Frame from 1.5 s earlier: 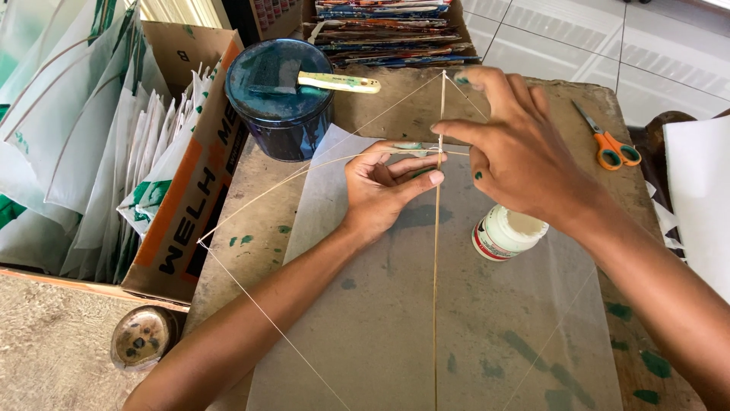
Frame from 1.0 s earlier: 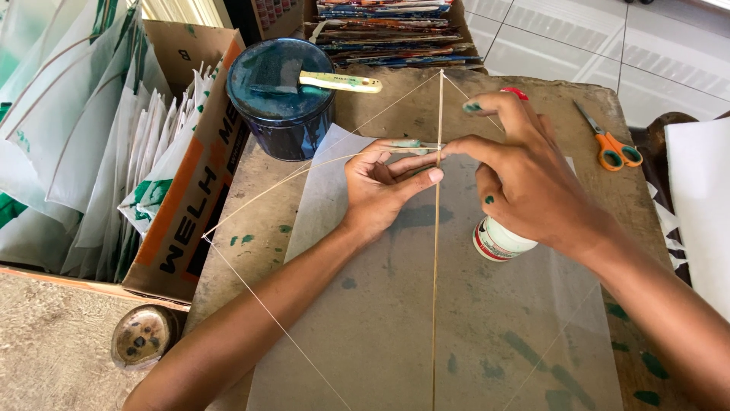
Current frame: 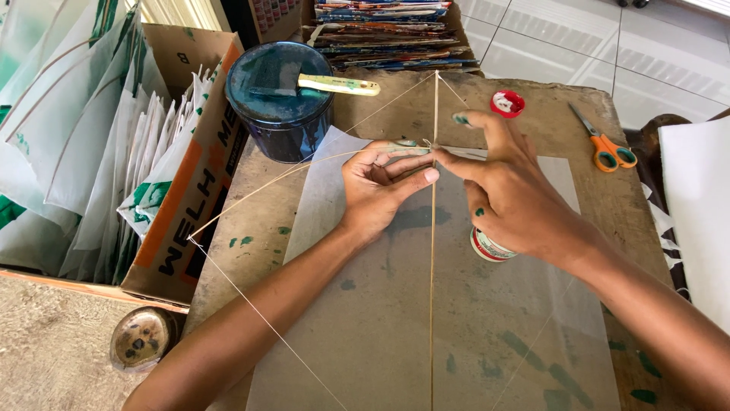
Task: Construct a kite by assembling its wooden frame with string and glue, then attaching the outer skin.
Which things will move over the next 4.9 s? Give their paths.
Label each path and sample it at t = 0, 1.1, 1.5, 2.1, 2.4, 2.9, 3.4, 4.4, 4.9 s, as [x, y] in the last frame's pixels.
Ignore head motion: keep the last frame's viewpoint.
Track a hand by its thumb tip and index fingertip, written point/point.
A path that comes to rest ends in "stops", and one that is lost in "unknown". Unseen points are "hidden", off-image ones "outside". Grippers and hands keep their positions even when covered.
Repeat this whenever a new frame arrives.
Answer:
left hand: [433, 178]/[412, 152] [435, 175]/[416, 149] [435, 177]/[417, 149] [434, 177]/[417, 149] [433, 177]/[415, 148] [434, 176]/[416, 149] [429, 173]/[411, 148] [417, 156]/[412, 149] [415, 154]/[412, 149]
right hand: [489, 197]/[431, 161] [462, 85]/[439, 76] [462, 81]/[445, 71] [478, 106]/[440, 71] [477, 115]/[436, 80] [491, 158]/[437, 139] [477, 172]/[429, 143] [485, 205]/[433, 180] [491, 207]/[446, 193]

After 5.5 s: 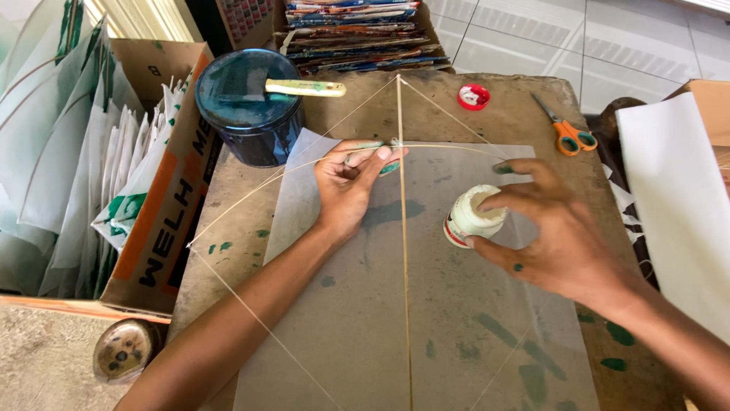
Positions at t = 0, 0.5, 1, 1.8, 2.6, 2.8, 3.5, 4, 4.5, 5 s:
right hand: [475, 244]/[480, 210] [461, 236]/[471, 233] [455, 236]/[487, 242] [467, 200]/[447, 172] [448, 173]/[401, 162] [449, 168]/[410, 160] [444, 184]/[400, 172] [446, 231]/[406, 215] [464, 174]/[397, 158] [452, 222]/[394, 201]

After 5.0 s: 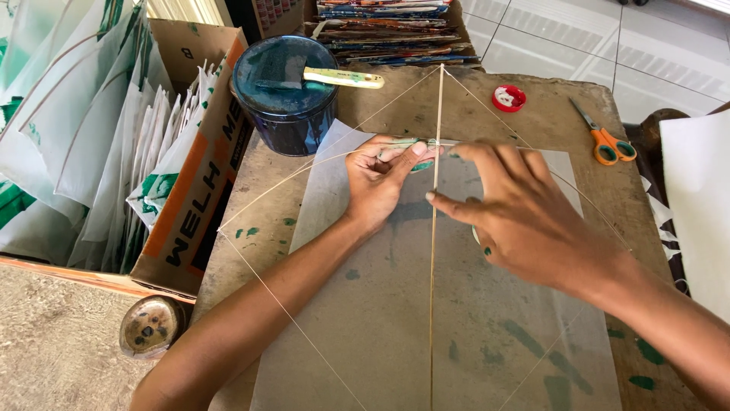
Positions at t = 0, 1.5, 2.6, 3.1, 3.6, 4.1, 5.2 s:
right hand: [488, 225]/[431, 199] [493, 236]/[430, 212] [491, 205]/[443, 186] [489, 263]/[429, 241] [497, 200]/[431, 176] [494, 252]/[429, 248] [490, 210]/[434, 184]

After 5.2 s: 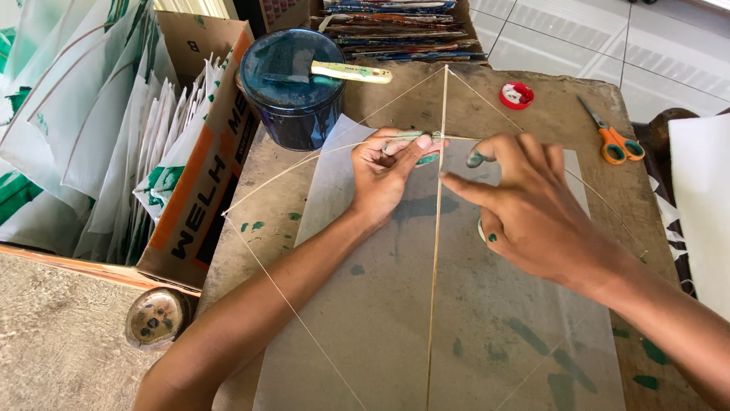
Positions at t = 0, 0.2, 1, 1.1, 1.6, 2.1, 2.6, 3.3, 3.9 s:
bamboo kite frame with string: [437, 228] [435, 229] [434, 229] [434, 229] [439, 231] [457, 225] [485, 168] [477, 165] [479, 161]
left hand: [427, 141]/[423, 140] [427, 144]/[426, 140] [426, 142]/[422, 142] [427, 143]/[423, 143] [426, 142]/[423, 137] [441, 148]/[443, 128] [472, 208]/[480, 182] [471, 211]/[475, 179] [468, 228]/[478, 176]
right hand: [497, 208]/[440, 181] [489, 233]/[436, 214] [500, 233]/[437, 214] [499, 250]/[435, 231] [449, 279]/[463, 229] [453, 284]/[480, 239] [477, 228]/[512, 196] [518, 249]/[537, 210] [501, 239]/[522, 239]

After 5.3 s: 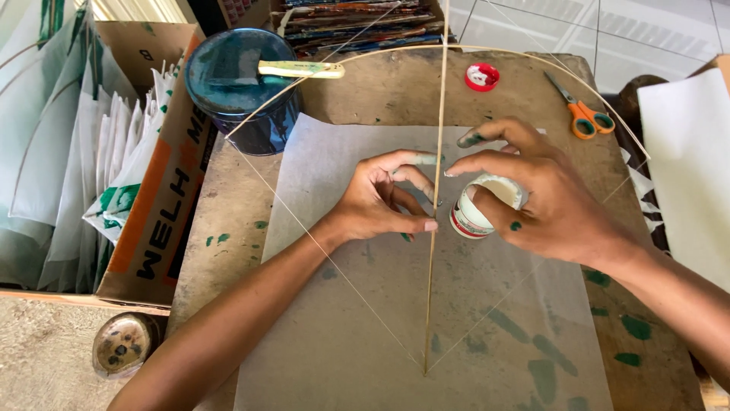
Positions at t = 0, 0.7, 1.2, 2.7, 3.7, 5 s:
right hand: [478, 191]/[450, 175] [481, 179]/[447, 171] [473, 188]/[440, 175] [493, 201]/[438, 170] [493, 170]/[435, 144] [478, 194]/[431, 168]

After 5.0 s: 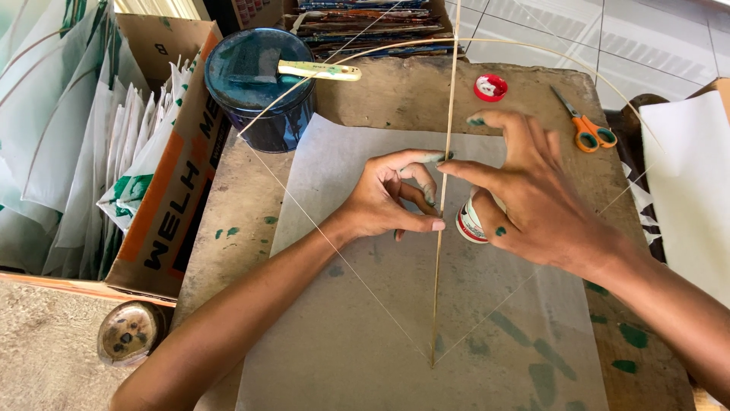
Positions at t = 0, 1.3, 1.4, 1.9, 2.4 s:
right hand: [489, 196]/[444, 170] [483, 211]/[445, 184] [480, 217]/[444, 194] [485, 194]/[457, 166] [468, 226]/[442, 194]

